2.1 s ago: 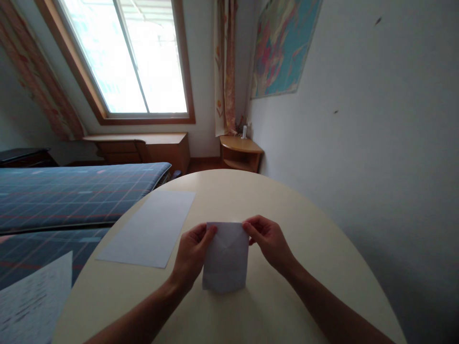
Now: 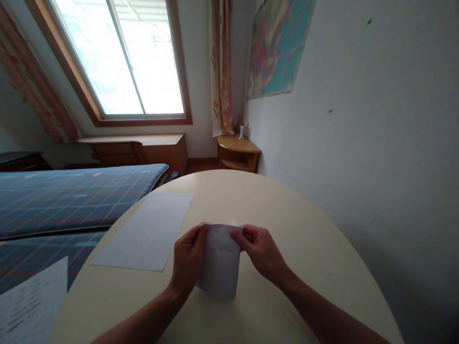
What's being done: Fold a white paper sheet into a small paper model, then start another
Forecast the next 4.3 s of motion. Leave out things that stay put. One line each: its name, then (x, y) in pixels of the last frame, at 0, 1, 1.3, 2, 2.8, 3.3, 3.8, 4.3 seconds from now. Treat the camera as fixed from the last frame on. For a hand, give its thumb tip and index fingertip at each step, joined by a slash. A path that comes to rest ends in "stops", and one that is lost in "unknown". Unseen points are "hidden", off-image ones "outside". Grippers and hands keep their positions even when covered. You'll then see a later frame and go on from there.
folded white paper: (220, 260) (219, 259) (218, 259) (215, 250) (212, 245) (209, 235) (215, 235) (213, 231)
left hand: (208, 226)/(213, 230) (208, 226)/(211, 232) (206, 225)/(210, 230) (200, 221)/(204, 226) (196, 218)/(199, 221) (191, 215)/(194, 214) (198, 216)/(199, 216) (195, 213)/(196, 215)
right hand: (231, 231)/(231, 242) (231, 231)/(226, 240) (231, 232)/(226, 238) (227, 236)/(221, 239) (223, 239)/(226, 256) (227, 238)/(225, 244) (235, 236)/(233, 238) (238, 235)/(238, 239)

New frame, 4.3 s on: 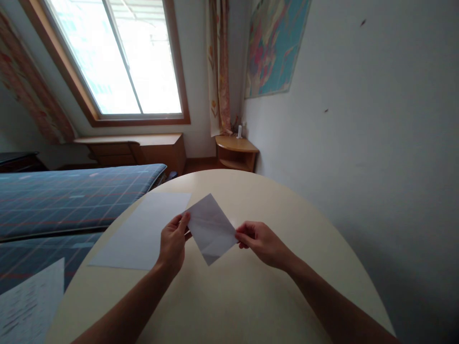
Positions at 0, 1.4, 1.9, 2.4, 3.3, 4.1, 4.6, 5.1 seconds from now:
folded white paper: (211, 229) (224, 230) (224, 233) (220, 229) (224, 238) (225, 237) (226, 235) (227, 232)
left hand: (192, 213)/(193, 214) (206, 234)/(213, 231) (199, 232)/(207, 228) (195, 225)/(200, 223) (218, 246)/(219, 251) (203, 238)/(204, 240) (214, 244)/(220, 243) (210, 242)/(218, 239)
right hand: (235, 233)/(236, 237) (240, 231)/(239, 233) (243, 229)/(244, 230) (254, 216)/(253, 217) (227, 245)/(223, 245) (235, 238)/(233, 240) (231, 242)/(230, 245) (240, 237)/(241, 243)

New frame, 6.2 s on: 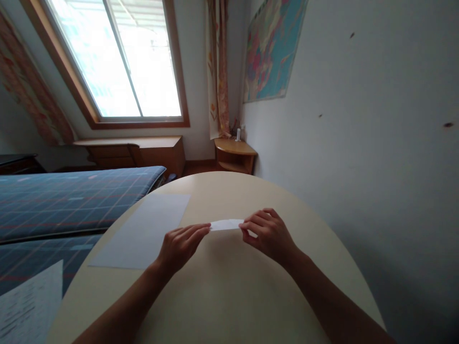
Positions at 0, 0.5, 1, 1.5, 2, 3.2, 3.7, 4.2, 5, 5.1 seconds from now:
folded white paper: (226, 225) (220, 215) (228, 222) (227, 221) (227, 221) (230, 227) (234, 229) (234, 226) (222, 228) (222, 228)
left hand: (205, 234)/(211, 232) (198, 221)/(198, 218) (213, 228)/(213, 223) (219, 238)/(221, 221) (218, 237)/(218, 224) (220, 248)/(223, 237) (222, 253)/(225, 234) (218, 244)/(219, 245) (203, 236)/(219, 221) (203, 241)/(221, 228)
right hand: (244, 227)/(242, 229) (247, 225)/(243, 222) (221, 253)/(216, 231) (222, 247)/(218, 227) (222, 249)/(218, 232) (238, 246)/(233, 232) (246, 248)/(236, 228) (233, 246)/(224, 220) (229, 259)/(219, 244) (230, 259)/(221, 246)

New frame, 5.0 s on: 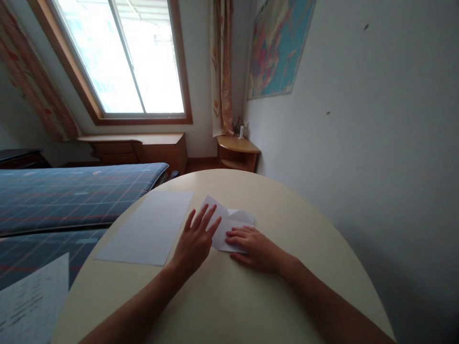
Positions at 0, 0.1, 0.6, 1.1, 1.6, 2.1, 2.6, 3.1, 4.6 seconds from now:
folded white paper: (226, 226) (226, 226) (225, 226) (228, 235) (222, 234) (229, 235) (227, 228) (227, 225) (227, 224)
left hand: (206, 234)/(223, 218) (206, 239)/(225, 226) (222, 249)/(228, 230) (221, 247)/(228, 233) (212, 231)/(212, 215) (223, 243)/(227, 226) (218, 241)/(224, 240) (220, 239)/(221, 242) (221, 246)/(230, 230)
right hand: (232, 257)/(223, 242) (234, 257)/(224, 244) (235, 258)/(226, 238) (225, 243)/(219, 226) (226, 237)/(228, 217) (239, 236)/(231, 228) (247, 257)/(237, 242) (243, 229)/(242, 230) (242, 232)/(233, 232)

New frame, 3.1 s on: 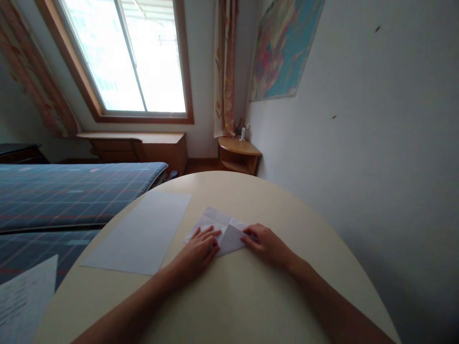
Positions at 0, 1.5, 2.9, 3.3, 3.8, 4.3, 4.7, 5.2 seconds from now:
left hand: (217, 248)/(219, 250) (219, 255)/(229, 238) (218, 258)/(224, 258) (214, 258)/(221, 262) (215, 258)/(224, 259) (217, 261)/(223, 260) (220, 258)/(222, 260) (225, 265)/(233, 254)
right hand: (242, 238)/(242, 238) (241, 241)/(231, 239) (227, 270)/(222, 254) (228, 270)/(223, 251) (228, 271)/(222, 253) (228, 278)/(224, 257) (235, 280)/(230, 259) (245, 270)/(241, 255)

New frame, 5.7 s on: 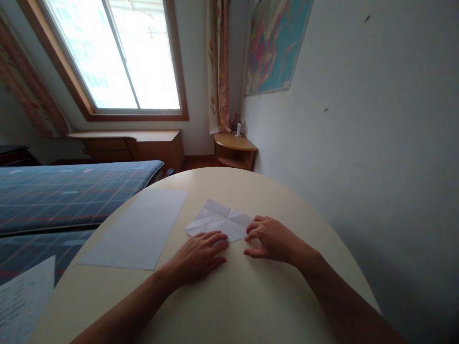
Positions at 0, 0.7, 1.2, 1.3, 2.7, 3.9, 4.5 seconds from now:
folded white paper: (221, 224) (220, 224) (222, 242) (222, 243) (216, 223) (217, 224) (216, 239)
left hand: (225, 260)/(231, 248) (227, 263)/(232, 249) (223, 263)/(233, 249) (222, 264)/(232, 247) (208, 242)/(208, 243) (208, 237)/(215, 229) (209, 250)/(219, 237)
right hand: (245, 254)/(248, 246) (246, 245)/(242, 239) (235, 255)/(238, 226) (236, 259)/(238, 224) (229, 238)/(225, 239) (231, 237)/(224, 234) (235, 237)/(224, 234)

